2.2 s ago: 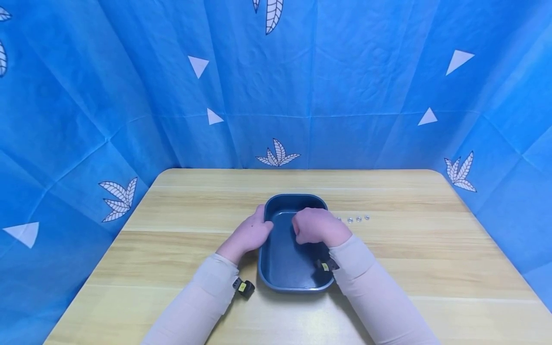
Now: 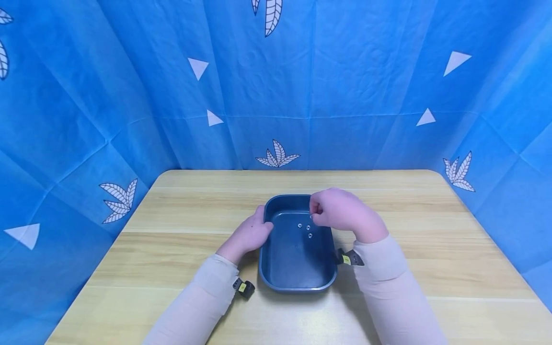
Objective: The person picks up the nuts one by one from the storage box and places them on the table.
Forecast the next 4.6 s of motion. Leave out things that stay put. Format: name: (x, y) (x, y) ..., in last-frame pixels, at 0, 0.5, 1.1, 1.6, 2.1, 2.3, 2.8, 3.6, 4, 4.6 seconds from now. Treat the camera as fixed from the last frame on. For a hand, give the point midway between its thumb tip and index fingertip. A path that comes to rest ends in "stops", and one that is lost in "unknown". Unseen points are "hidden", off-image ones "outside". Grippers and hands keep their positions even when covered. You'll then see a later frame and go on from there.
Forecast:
small silver nut: (311, 217) hidden hidden hidden hidden hidden hidden (341, 231) stops
right hand: (314, 218) (334, 212) (350, 219) (343, 228) (342, 230) (342, 229) (340, 226) (341, 217) (337, 214) (326, 212)

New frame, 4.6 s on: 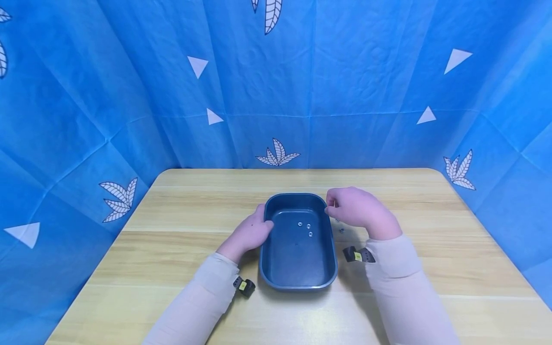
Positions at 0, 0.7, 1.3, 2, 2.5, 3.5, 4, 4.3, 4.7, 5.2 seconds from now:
right hand: (326, 210) (310, 210) (302, 213) (299, 230) (302, 236) (299, 237) (300, 239) (300, 239) (299, 239) (297, 236)

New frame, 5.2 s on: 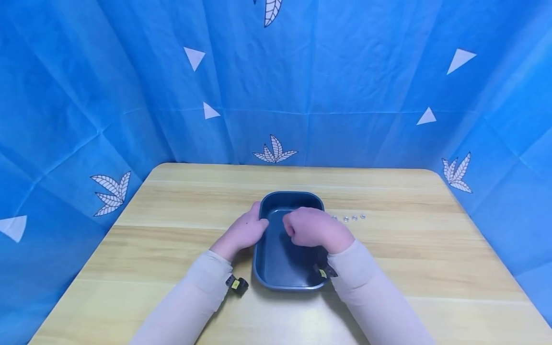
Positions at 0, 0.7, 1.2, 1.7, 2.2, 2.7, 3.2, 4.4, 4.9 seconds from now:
right hand: (293, 235) (302, 225) (310, 223) (321, 218) (332, 217) (341, 213) (345, 216) (349, 224) (350, 226)

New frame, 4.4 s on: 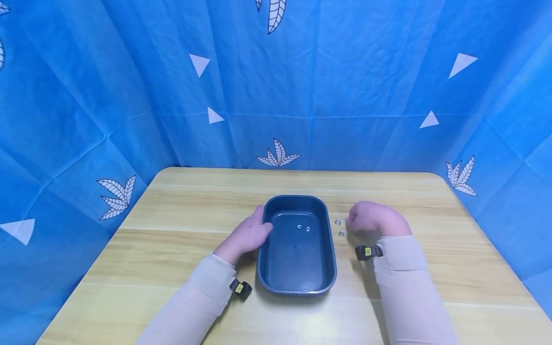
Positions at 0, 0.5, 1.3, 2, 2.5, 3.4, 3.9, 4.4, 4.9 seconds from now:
right hand: (352, 227) (354, 229) (353, 228) (350, 224) (347, 216) (335, 204) (331, 202) (323, 203) (305, 210)

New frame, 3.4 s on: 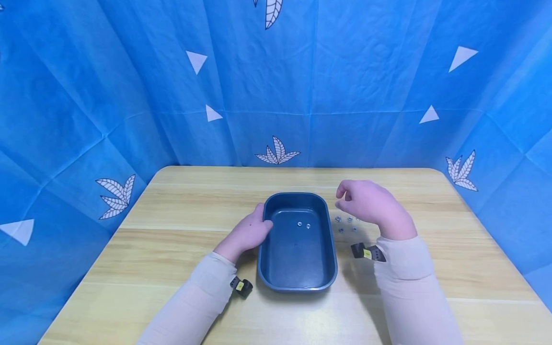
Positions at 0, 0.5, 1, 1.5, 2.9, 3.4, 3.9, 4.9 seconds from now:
right hand: (335, 201) (331, 200) (323, 200) (305, 207) (293, 225) (294, 227) (296, 229) (301, 233)

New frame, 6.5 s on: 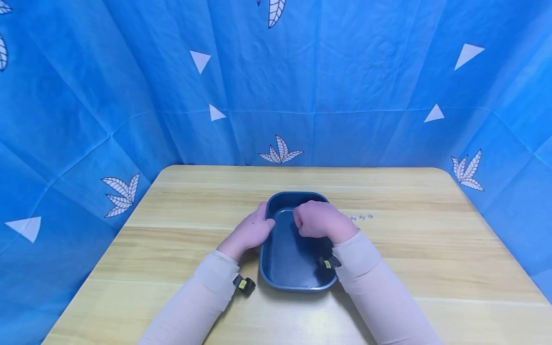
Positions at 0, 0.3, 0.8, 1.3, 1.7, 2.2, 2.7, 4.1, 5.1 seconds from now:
right hand: (300, 229) (300, 227) (302, 223) (310, 219) (320, 216) (339, 211) (357, 211) (369, 226) (367, 227)

